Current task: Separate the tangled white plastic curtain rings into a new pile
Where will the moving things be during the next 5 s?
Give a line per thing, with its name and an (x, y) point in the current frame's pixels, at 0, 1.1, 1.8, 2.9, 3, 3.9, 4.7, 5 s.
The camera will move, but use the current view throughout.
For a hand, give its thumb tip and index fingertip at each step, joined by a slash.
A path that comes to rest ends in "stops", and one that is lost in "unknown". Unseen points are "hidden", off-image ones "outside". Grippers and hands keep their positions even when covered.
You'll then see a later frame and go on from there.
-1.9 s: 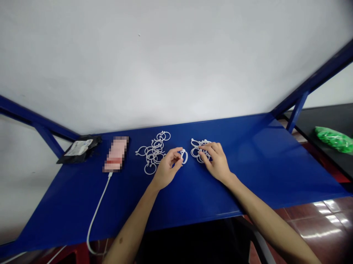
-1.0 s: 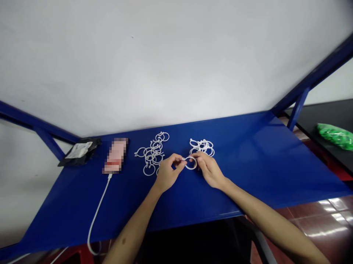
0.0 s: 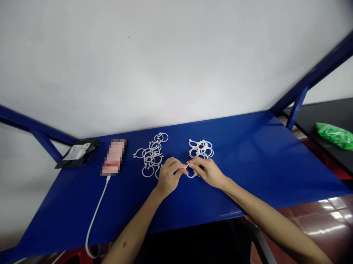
white plastic curtain ring: (191, 171) (189, 178) (206, 148) hidden hidden hidden hidden hidden
white plastic curtain ring: hidden hidden hidden (183, 164) (184, 164) (189, 156) (191, 173) (189, 171)
white plastic curtain ring: hidden hidden hidden (180, 163) (179, 163) hidden (161, 160) (161, 160)
left hand: (187, 167)/(186, 171) (187, 167)/(187, 173) (163, 156)/(165, 151) (179, 163)/(179, 158) (179, 162)/(178, 157) (179, 162)/(178, 152) (185, 165)/(187, 170) (183, 164)/(187, 167)
right hand: (190, 165)/(187, 166) (189, 174)/(188, 177) (202, 144)/(206, 145) (186, 170)/(183, 168) (187, 168)/(185, 167) (191, 161)/(192, 159) (188, 167)/(189, 169) (189, 166)/(189, 167)

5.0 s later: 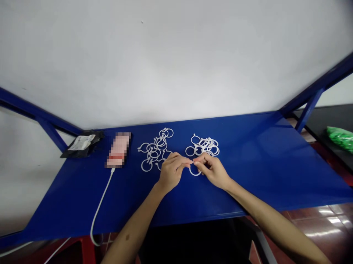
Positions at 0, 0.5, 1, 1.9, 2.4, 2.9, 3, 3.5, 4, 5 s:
white plastic curtain ring: (195, 169) (202, 151) hidden hidden hidden hidden hidden hidden hidden hidden
white plastic curtain ring: (167, 155) (170, 152) (173, 149) (194, 169) (192, 166) (214, 148) hidden hidden hidden hidden
white plastic curtain ring: hidden hidden hidden (161, 164) (161, 164) (164, 164) (165, 163) (168, 163) (182, 157) (186, 175)
left hand: (189, 161)/(193, 164) (181, 156)/(177, 151) (178, 154)/(181, 152) (192, 161)/(190, 163) (189, 158)/(187, 161) (175, 156)/(177, 155) (170, 162)/(170, 159) (168, 167)/(169, 167) (180, 163)/(182, 164) (181, 170)/(184, 173)
right hand: (195, 163)/(195, 164) (197, 145)/(195, 146) (198, 141)/(197, 140) (194, 165)/(187, 164) (194, 162)/(189, 155) (212, 143)/(209, 142) (210, 145)/(207, 143) (200, 152)/(198, 150) (197, 156)/(195, 153) (188, 174)/(183, 174)

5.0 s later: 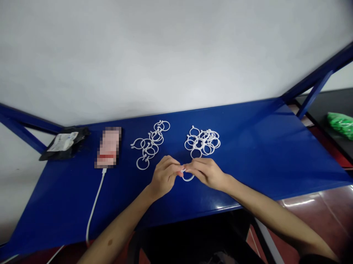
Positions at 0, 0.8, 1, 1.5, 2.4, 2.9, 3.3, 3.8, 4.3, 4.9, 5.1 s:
white plastic curtain ring: (188, 175) (209, 136) (205, 135) hidden hidden hidden hidden hidden hidden hidden hidden
white plastic curtain ring: hidden hidden hidden hidden (181, 155) (181, 158) (182, 157) (182, 158) (178, 166) (188, 165) (187, 163)
white plastic curtain ring: hidden hidden hidden hidden (176, 155) (176, 161) (178, 158) (179, 163) (172, 159) (162, 154) (160, 154)
left hand: (181, 167)/(185, 170) (161, 147)/(156, 140) (160, 148)/(158, 142) (161, 147)/(158, 139) (181, 163)/(183, 164) (183, 166)/(177, 167) (177, 162)/(175, 150) (172, 160)/(182, 149) (171, 152)/(175, 151) (164, 154)/(168, 152) (164, 155)/(170, 151)
right hand: (189, 171)/(183, 171) (205, 131)/(202, 130) (202, 129)/(200, 131) (202, 132)/(200, 132) (183, 166)/(181, 161) (185, 164)/(184, 164) (187, 162)/(186, 163) (188, 162)/(186, 163) (186, 165)/(181, 164) (190, 158)/(188, 157) (190, 158)/(192, 161)

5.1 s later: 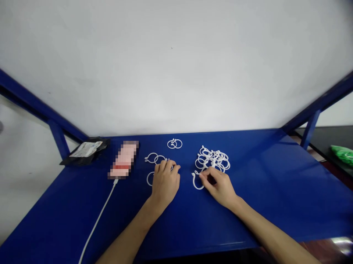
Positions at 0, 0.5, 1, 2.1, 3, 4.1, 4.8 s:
white plastic curtain ring: (199, 181) (198, 185) (197, 190) (197, 191) (222, 162) hidden hidden
left hand: (176, 170)/(181, 168) (192, 176)/(193, 179) (193, 177)/(194, 182) (194, 180)/(195, 184) (178, 171)/(181, 166) (176, 173)/(178, 176) (187, 176)/(189, 178)
right hand: (201, 176)/(203, 179) (199, 179)/(200, 182) (198, 182)/(197, 185) (198, 183)/(196, 186) (219, 155)/(218, 157) (202, 173)/(199, 173) (192, 187)/(188, 177)

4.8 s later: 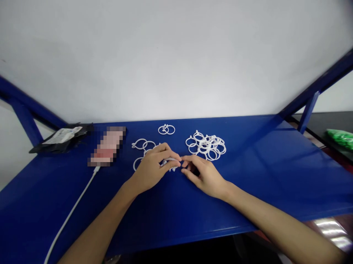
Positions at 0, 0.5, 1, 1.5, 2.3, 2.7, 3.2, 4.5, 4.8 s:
white plastic curtain ring: (172, 163) (173, 163) (173, 164) (178, 172) (185, 172) (187, 179) (201, 156) hidden hidden
white plastic curtain ring: (170, 166) (173, 172) (167, 185) (167, 185) (167, 185) (167, 185) (167, 185) (187, 168) (191, 159)
left hand: (179, 160)/(180, 161) (180, 158)/(184, 155) (179, 153)/(182, 151) (183, 156)/(184, 167) (184, 163)/(185, 164) (183, 165)/(185, 172) (168, 170)/(178, 167) (183, 165)/(186, 160) (185, 165)/(184, 158)
right hand: (184, 171)/(179, 161) (183, 172)/(180, 165) (177, 184)/(173, 177) (182, 177)/(178, 177) (187, 166)/(184, 164) (190, 174)/(185, 174) (202, 151)/(196, 149) (188, 165)/(184, 159) (194, 156)/(189, 151)

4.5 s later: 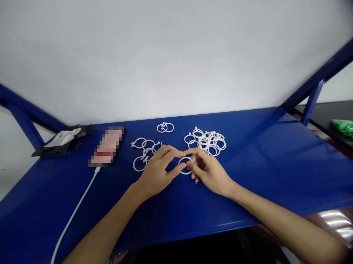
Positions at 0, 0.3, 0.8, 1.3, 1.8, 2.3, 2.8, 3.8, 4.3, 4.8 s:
white plastic curtain ring: (186, 166) (190, 156) (190, 167) (190, 167) (189, 174) (204, 148) hidden hidden hidden hidden
white plastic curtain ring: (169, 128) (169, 128) (169, 128) (169, 128) (169, 128) (169, 128) (170, 127) (195, 156) (191, 175) (189, 177)
left hand: (183, 162)/(185, 157) (184, 162)/(183, 155) (185, 162)/(184, 161) (180, 158)/(186, 161) (180, 160)/(186, 167) (179, 156)/(181, 157) (169, 133)/(170, 127) (189, 166)/(189, 153) (190, 166)/(189, 170) (190, 168)/(188, 171)
right hand: (188, 162)/(184, 156) (193, 153)/(188, 148) (189, 159)/(189, 159) (191, 161)/(192, 164) (189, 167)/(189, 171) (199, 145)/(198, 144) (199, 147)/(198, 147) (195, 154)/(192, 151) (191, 167)/(191, 171) (190, 170)/(188, 173)

